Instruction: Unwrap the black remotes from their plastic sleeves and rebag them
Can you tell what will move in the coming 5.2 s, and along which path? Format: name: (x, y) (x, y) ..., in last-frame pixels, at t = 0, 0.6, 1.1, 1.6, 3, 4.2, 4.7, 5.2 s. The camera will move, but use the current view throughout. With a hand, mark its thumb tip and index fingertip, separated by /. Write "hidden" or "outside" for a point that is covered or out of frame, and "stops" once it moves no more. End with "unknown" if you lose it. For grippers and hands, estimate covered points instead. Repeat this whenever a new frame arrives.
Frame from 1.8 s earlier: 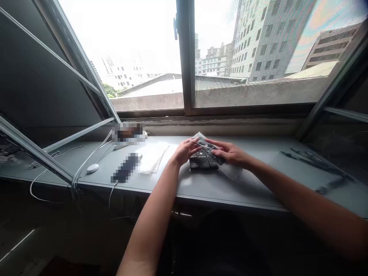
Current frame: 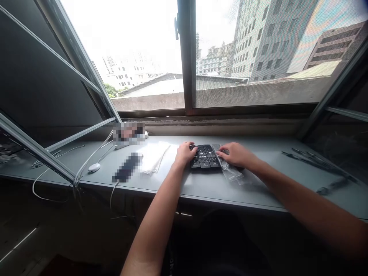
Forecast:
clear plastic sleeve: hidden hidden hidden hidden (157, 157) (194, 142) (207, 143) (196, 139)
left hand: (199, 148)/(196, 146) (198, 150)/(194, 142) (192, 146)/(187, 137) (197, 148)/(193, 142) (179, 147)/(169, 146) (199, 142)/(203, 139) (203, 144)/(205, 141) (191, 138)/(194, 139)
right hand: (217, 152)/(218, 154) (215, 154)/(213, 151) (216, 154)/(214, 151) (215, 155)/(213, 151) (216, 155)/(214, 151) (215, 155)/(213, 151) (211, 159)/(203, 153) (211, 161)/(204, 159)

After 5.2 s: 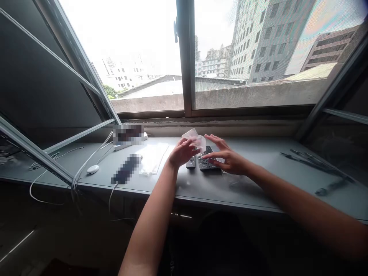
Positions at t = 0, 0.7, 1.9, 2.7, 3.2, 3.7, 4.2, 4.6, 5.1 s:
clear plastic sleeve: (195, 140) (195, 138) (184, 138) (187, 139) (189, 140) (194, 142) stops
left hand: (190, 139)/(193, 140) (175, 133)/(179, 129) (191, 135)/(193, 135) (195, 138)/(197, 138) (186, 135)/(192, 134) (177, 136)/(181, 134) (170, 137)/(176, 134) (170, 138)/(176, 135) (163, 136)/(176, 133)
right hand: (210, 162)/(203, 161) (213, 150)/(209, 149) (214, 150)/(207, 144) (212, 155)/(204, 148) (210, 158)/(203, 149) stops

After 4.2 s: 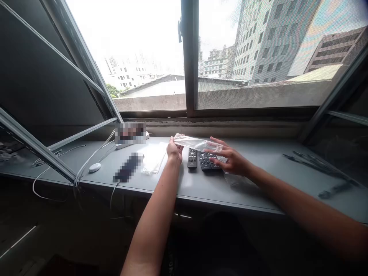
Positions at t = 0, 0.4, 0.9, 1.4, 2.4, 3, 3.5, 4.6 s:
black remote control: (214, 163) (214, 163) (214, 163) (214, 163) (214, 159) (218, 146) (218, 140) (226, 141)
left hand: (172, 137)/(178, 134) (172, 137)/(178, 134) (165, 136)/(178, 133) (196, 137)/(198, 136) (187, 135)/(187, 136) stops
right hand: (211, 161)/(204, 152) (212, 160)/(204, 152) (211, 161)/(203, 151) (210, 163)/(202, 148) (213, 177)/(205, 158) (219, 147)/(213, 144) (224, 136)/(221, 140) (226, 138)/(222, 137)

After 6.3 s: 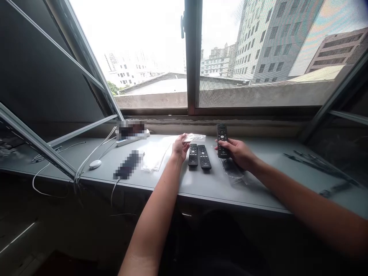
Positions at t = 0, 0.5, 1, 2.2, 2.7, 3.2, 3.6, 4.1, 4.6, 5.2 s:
black remote control: (223, 140) (224, 141) (222, 143) (227, 147) (224, 139) (219, 141) (215, 139) (207, 144) (209, 143) (207, 139)
clear plastic sleeve: (194, 138) (194, 138) (194, 138) (194, 138) (192, 136) (191, 135) (190, 135) (182, 138) (184, 136) (191, 132)
left hand: (186, 134)/(186, 134) (185, 134)/(187, 135) (185, 134)/(186, 135) (185, 134)/(186, 135) (183, 134)/(183, 135) (183, 134)/(182, 133) (181, 133)/(181, 132) (186, 133)/(186, 130) (198, 135)/(199, 133) (196, 134)/(193, 134)
right hand: (219, 142)/(218, 143) (227, 137)/(219, 139) (225, 138)/(223, 139) (217, 150)/(217, 144) (220, 141)/(221, 140) (217, 149)/(216, 137) (220, 143)/(219, 139) (220, 143)/(218, 147) stops

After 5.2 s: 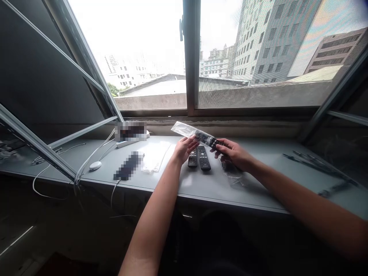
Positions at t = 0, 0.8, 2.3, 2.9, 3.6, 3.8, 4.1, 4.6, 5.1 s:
black remote control: (206, 140) (204, 138) (202, 138) (196, 137) (201, 142) (203, 141) (218, 150) (213, 154) (214, 156)
clear plastic sleeve: (191, 133) (192, 132) (203, 140) (196, 137) (202, 143) (204, 142) (219, 152) (215, 156) (216, 161)
left hand: (196, 135)/(193, 135) (198, 136)/(195, 136) (209, 146)/(208, 144) (204, 141)/(201, 139) (187, 133)/(188, 134) (190, 134)/(190, 134) stops
right hand: (216, 145)/(213, 143) (216, 146)/(215, 147) (212, 151)/(216, 154) (215, 152)/(207, 148) (214, 155)/(210, 158) (215, 153)/(210, 156) (218, 148)/(212, 149) (215, 153)/(215, 163) (217, 149)/(215, 156)

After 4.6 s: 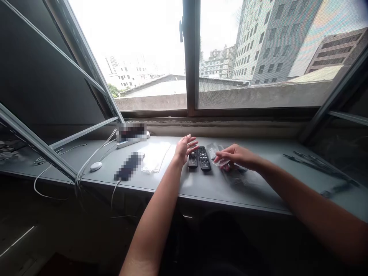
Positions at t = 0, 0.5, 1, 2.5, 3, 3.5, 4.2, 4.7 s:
clear plastic sleeve: (215, 156) (216, 161) (216, 163) stops
clear plastic sleeve: hidden hidden hidden (156, 156) (157, 156) (185, 134) (207, 147) (212, 141)
left hand: (191, 134)/(191, 136) (191, 135)/(191, 137) (191, 138)/(191, 139) (186, 143)/(180, 142) (182, 148)/(172, 145) (185, 142)/(188, 129) (203, 148)/(206, 139) (198, 143)/(200, 139)
right hand: (215, 154)/(216, 164) (217, 150)/(215, 156) (214, 160)/(211, 159) (214, 159)/(211, 159) (215, 159)/(212, 160) (214, 159)/(211, 159) (215, 154)/(209, 150) (223, 141)/(221, 140)

